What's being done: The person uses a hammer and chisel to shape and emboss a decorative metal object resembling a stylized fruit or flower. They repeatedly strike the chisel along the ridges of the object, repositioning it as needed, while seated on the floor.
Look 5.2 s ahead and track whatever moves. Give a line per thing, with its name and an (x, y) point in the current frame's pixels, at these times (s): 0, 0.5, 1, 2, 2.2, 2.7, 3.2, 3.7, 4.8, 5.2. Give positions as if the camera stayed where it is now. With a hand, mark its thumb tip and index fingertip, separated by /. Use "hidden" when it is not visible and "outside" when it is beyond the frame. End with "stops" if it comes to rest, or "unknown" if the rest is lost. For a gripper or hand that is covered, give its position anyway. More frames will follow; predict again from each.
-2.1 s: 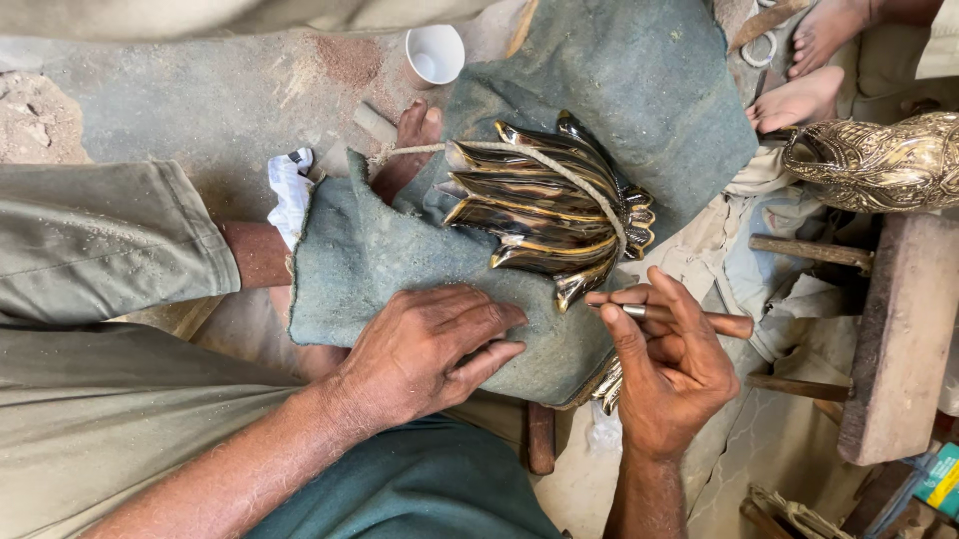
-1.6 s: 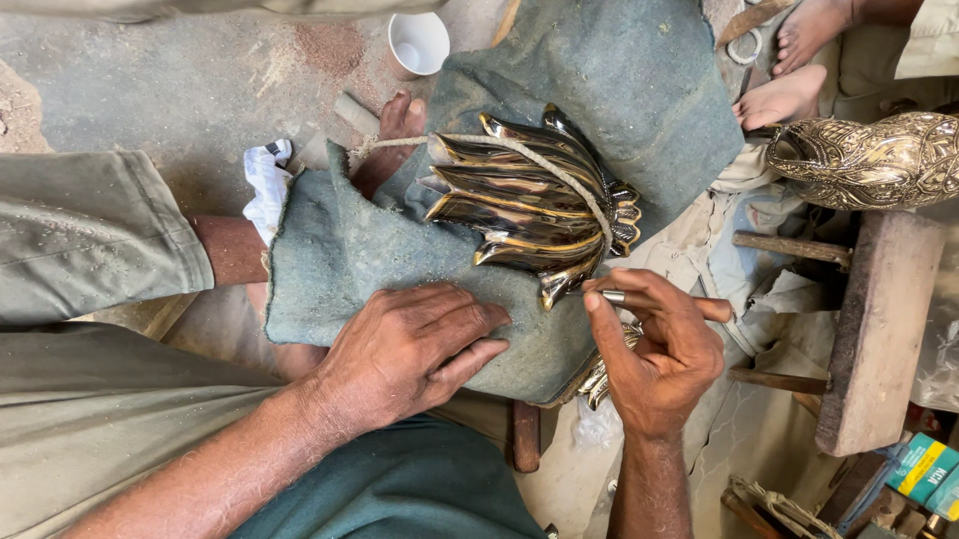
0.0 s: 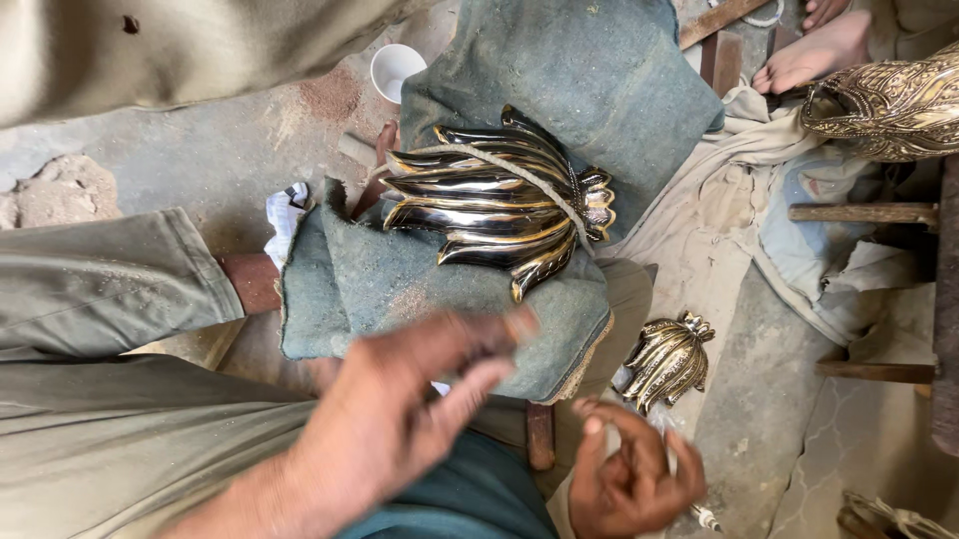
small chisel with copper-brown handle: (494, 341) (566, 240) (580, 222) (621, 264) (622, 267) (617, 306) (609, 331) (587, 229) (554, 192) (557, 153)
dark wooden mallet stick: (539, 434) (594, 409) (791, 361) (758, 342) (721, 338) (640, 389) (623, 406) (753, 362) (739, 216) (599, 388)
left hand: (497, 391)/(509, 338) (546, 279)/(563, 235) (558, 271)/(579, 208) (569, 263)/(611, 248) (573, 264)/(621, 248) (592, 290)/(576, 292) (603, 297)/(614, 311) (545, 267)/(591, 209) (531, 248)/(559, 190) (541, 212)/(559, 157)
right hand: (572, 411)/(637, 390) (587, 414)/(606, 352) (722, 361)/(766, 329) (689, 366)/(705, 357) (657, 381)/(672, 369) (591, 417)/(608, 411) (574, 425)/(591, 423) (662, 388)/(699, 353) (717, 315)/(741, 265) (574, 402)/(585, 385)

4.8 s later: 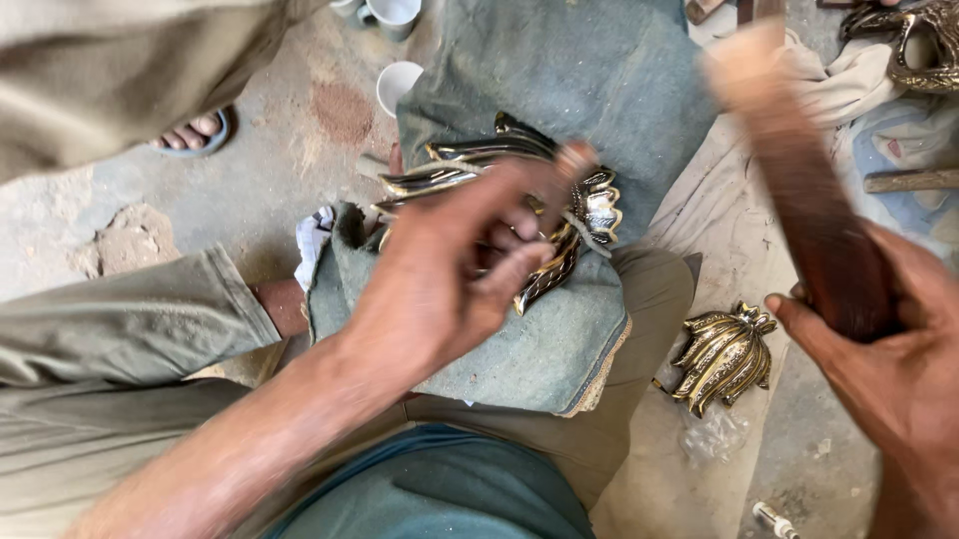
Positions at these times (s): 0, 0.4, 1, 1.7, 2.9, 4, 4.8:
small chisel with copper-brown handle: (557, 195) (560, 151) (645, 184) (658, 170) (657, 174) (658, 187) (646, 191)
dark wooden mallet stick: (802, 195) (656, 385) (652, 379) (823, 287) (866, 162) (797, 192) (863, 201)
left hand: (538, 254)/(561, 192) (549, 215)/(561, 156) (598, 223)/(638, 180) (614, 216)/(655, 172) (605, 216)/(650, 160) (603, 210)/(659, 161) (593, 226)/(649, 166)
right hand: (778, 310)/(807, 251) (624, 401)/(638, 383) (616, 392)/(628, 384) (734, 327)/(764, 281) (803, 293)/(819, 258) (779, 305)/(782, 251) (758, 287)/(784, 240)

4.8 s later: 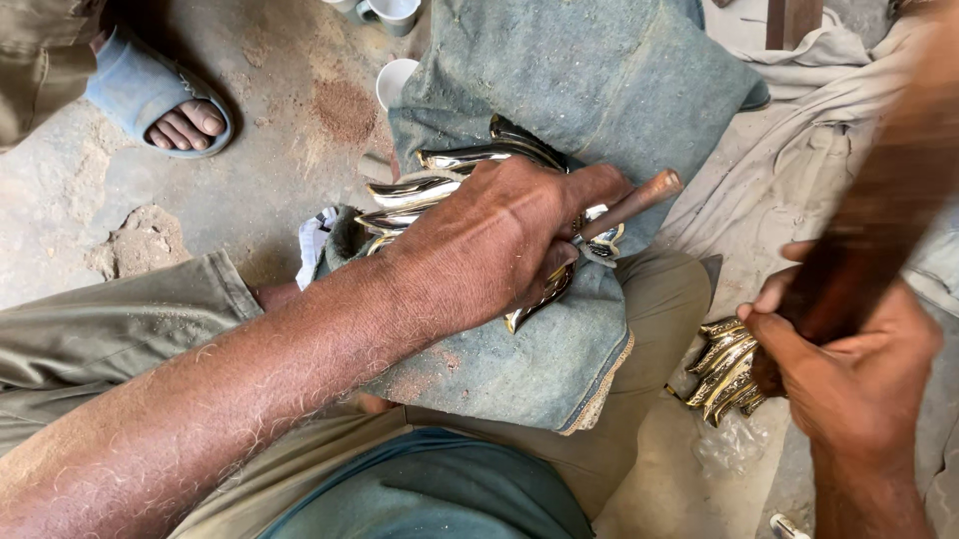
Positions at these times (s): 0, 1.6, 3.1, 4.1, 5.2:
small chisel with copper-brown handle: (620, 213) (570, 213) (529, 191) (368, 290) (287, 60)
dark wooden mallet stick: (869, 217) (764, 216) (882, 108) (863, 180) (648, 339)
left hand: (566, 249)/(622, 187) (541, 257)/(566, 185) (515, 251)/(511, 197) (419, 327)/(387, 292) (265, 87)/(250, 43)
right hand: (754, 308)/(782, 259) (855, 323)/(853, 285) (851, 241)/(826, 199) (720, 336)/(760, 284) (623, 362)/(626, 336)

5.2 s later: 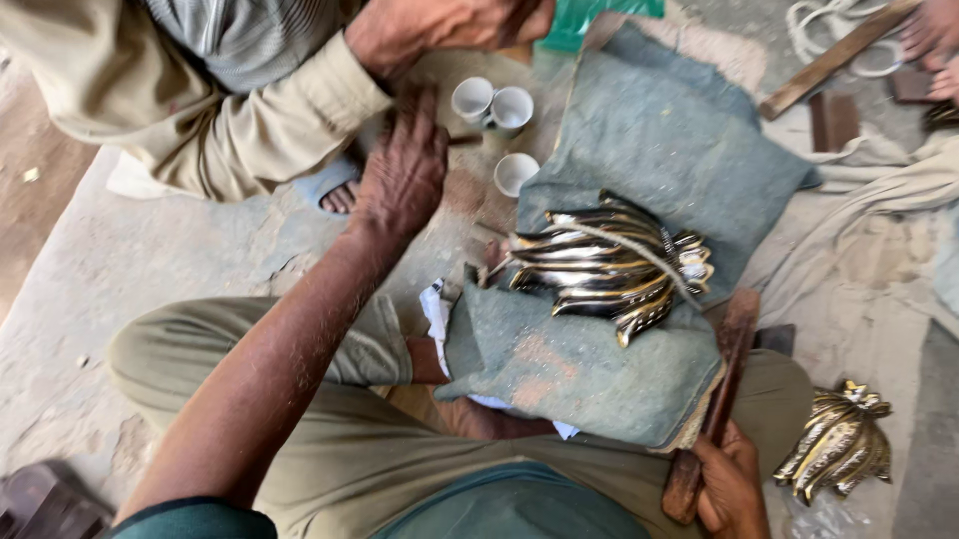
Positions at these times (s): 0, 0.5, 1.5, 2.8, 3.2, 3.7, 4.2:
small chisel with copper-brown handle: (447, 141) (387, 217) (506, 213) (619, 253) (659, 283) (668, 271) (661, 250)
dark wooden mallet stick: (715, 404) (719, 396) (725, 386) (756, 454) (765, 451) (789, 438) (953, 362)
left hand: (428, 157)/(424, 129) (362, 273)/(345, 234) (485, 231)/(489, 218) (638, 295)/(650, 286) (645, 317)/(657, 287) (648, 300)/(661, 264) (644, 294)/(657, 236)
right hand: (690, 426)/(692, 402) (696, 416)/(691, 389) (708, 412)/(684, 402) (729, 459)/(730, 441) (726, 461)/(733, 445) (753, 452)/(761, 424) (856, 408)/(892, 367)

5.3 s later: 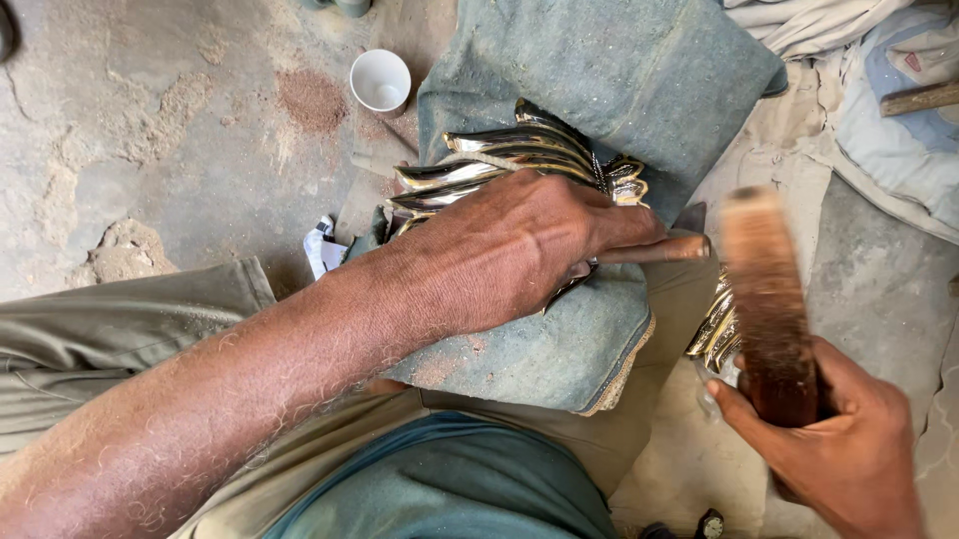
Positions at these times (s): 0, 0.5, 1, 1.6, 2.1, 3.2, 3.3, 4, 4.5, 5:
small chisel with copper-brown handle: (644, 252) (643, 292) (639, 224) (640, 240) (598, 200) (508, 224) (524, 174) (638, 224) (650, 286) (642, 279)
dark wooden mallet stick: (770, 329) (813, 410) (841, 387) (762, 300) (781, 201) (789, 171) (867, 158) (864, 300) (778, 335) (866, 340)
left hand: (592, 253)/(665, 228) (610, 266)/(658, 274) (581, 254)/(637, 206) (583, 259)/(642, 214) (545, 244)/(592, 182) (531, 241)/(516, 190) (537, 229)/(539, 179) (585, 258)/(642, 202) (604, 263)/(664, 265) (595, 276)/(662, 260)
right hand: (726, 389)/(756, 370) (673, 405)/(695, 406) (743, 401)/(794, 363) (726, 360)/(784, 303) (785, 288)/(816, 248) (801, 285)/(812, 214) (788, 305)/(817, 252) (740, 331)/(775, 276) (719, 362)/(749, 356) (742, 366)/(770, 360)

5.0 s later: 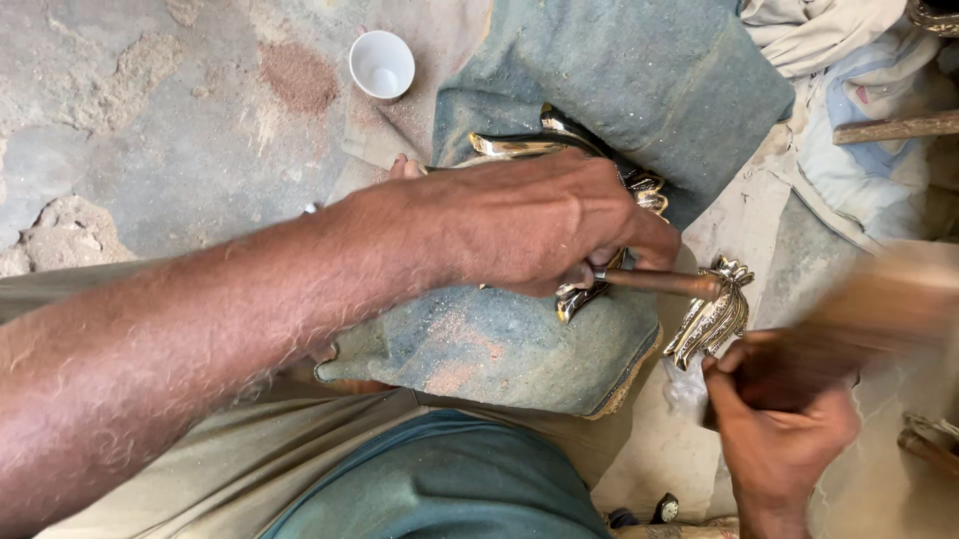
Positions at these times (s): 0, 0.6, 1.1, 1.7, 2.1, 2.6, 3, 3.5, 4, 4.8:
small chisel with copper-brown handle: (650, 280) (607, 204) (544, 192) (508, 216) (609, 194) (634, 229) (627, 258) (622, 283) (678, 227) (457, 201)
dark wooden mallet stick: (832, 341) (851, 154) (708, 120) (691, 148) (876, 239) (825, 235) (782, 319) (796, 388) (792, 415) (620, 70)
left hand: (604, 275)/(670, 263) (551, 241)/(602, 174) (533, 250)/(526, 198) (534, 243)/(527, 181) (559, 237)/(607, 177) (582, 245)/(652, 189) (581, 234)/(642, 224) (608, 259)/(623, 263) (581, 212)/(642, 203) (498, 233)/(456, 192)
right hand: (720, 362)/(747, 357) (757, 270)/(777, 205) (766, 225)/(753, 131) (782, 245)/(808, 145) (753, 305)/(797, 252) (722, 330)/(749, 277) (711, 374)/(740, 351) (672, 389)/(696, 384) (662, 376)/(691, 375) (766, 123)/(720, 76)

